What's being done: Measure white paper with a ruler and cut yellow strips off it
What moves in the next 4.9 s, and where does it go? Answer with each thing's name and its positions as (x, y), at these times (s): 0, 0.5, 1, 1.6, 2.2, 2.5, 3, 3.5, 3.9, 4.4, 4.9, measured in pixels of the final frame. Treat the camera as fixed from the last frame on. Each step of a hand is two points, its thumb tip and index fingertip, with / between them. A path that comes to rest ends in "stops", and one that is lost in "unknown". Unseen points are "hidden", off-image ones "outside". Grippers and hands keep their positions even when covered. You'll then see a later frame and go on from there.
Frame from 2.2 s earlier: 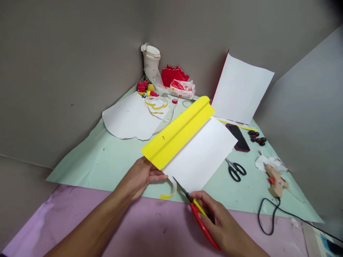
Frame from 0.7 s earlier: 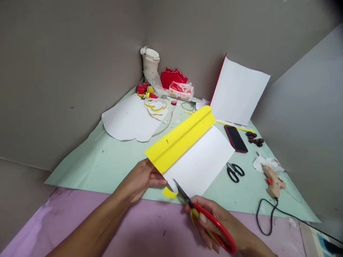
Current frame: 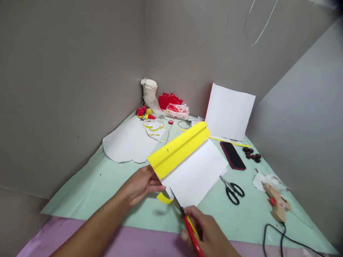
yellow and white corrugated paper sheet: (188, 163) (190, 151) (192, 151) (193, 155) (188, 162) (187, 163) (187, 163) (188, 163) (188, 162) stops
scissors with red and yellow handles: (187, 221) (183, 214) stops
right hand: (176, 237)/(183, 225) (178, 230)/(178, 210) (177, 233)/(178, 212) (178, 227)/(177, 215) (180, 217)/(176, 220) (178, 218)/(175, 220) (175, 222)/(175, 220) (175, 222)/(175, 222) (176, 222)/(175, 220) (176, 224)/(177, 222) (173, 228)/(178, 222)

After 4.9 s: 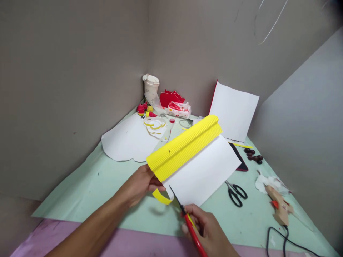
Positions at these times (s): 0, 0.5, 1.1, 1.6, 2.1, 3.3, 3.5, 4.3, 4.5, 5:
left hand: (167, 170)/(171, 169) (167, 170)/(171, 169) (169, 171)/(172, 171) (169, 171)/(171, 169) (168, 174)/(172, 170) (169, 177)/(174, 171) (168, 177)/(173, 171) (171, 175)/(172, 169) (171, 177)/(172, 169) (170, 172)/(172, 168)
right hand: (176, 233)/(181, 226) (181, 229)/(180, 227) (180, 230)/(182, 227) (182, 229)/(180, 225) stops

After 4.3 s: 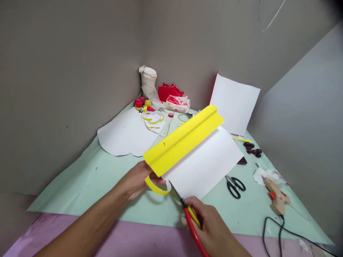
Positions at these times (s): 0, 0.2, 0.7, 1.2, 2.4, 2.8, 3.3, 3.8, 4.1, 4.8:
yellow and white corrugated paper sheet: (192, 152) (192, 152) (193, 153) (192, 153) (194, 153) (196, 154) (195, 155) (195, 154) (190, 159) (186, 152)
left hand: (169, 168)/(170, 163) (168, 170)/(170, 163) (168, 165)/(170, 162) (168, 166)/(170, 161) (169, 168)/(172, 163) (171, 174)/(173, 163) (172, 182)/(174, 168) (172, 181)/(173, 168) (168, 161)/(171, 159) (153, 150)/(160, 154)

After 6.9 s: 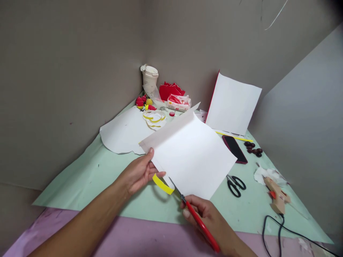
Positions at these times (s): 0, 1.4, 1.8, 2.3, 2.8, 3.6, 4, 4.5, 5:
right hand: (180, 211)/(182, 216) (181, 213)/(187, 218) (181, 214)/(185, 217) (181, 214)/(187, 218) (179, 213)/(187, 217) (182, 215)/(189, 219) (181, 215)/(187, 216) stops

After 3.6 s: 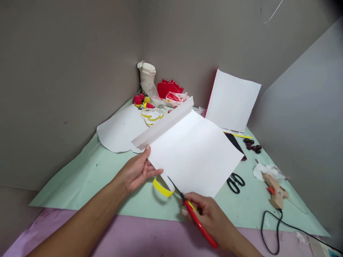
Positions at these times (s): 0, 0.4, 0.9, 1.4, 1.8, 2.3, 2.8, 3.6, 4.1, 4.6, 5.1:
right hand: (181, 213)/(189, 217) (180, 212)/(186, 214) (178, 213)/(185, 216) (179, 214)/(184, 213) (179, 213)/(184, 214) (181, 213)/(185, 216) (179, 215)/(184, 213) (181, 210)/(183, 213) (182, 212)/(182, 210) (181, 212)/(183, 216) (181, 213)/(183, 211)

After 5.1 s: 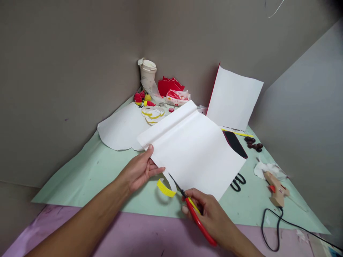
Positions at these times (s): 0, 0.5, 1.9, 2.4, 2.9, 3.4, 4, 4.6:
yellow and white corrugated paper sheet: (191, 150) (191, 151) (195, 152) (199, 151) (198, 152) (198, 152) (201, 153) (202, 153)

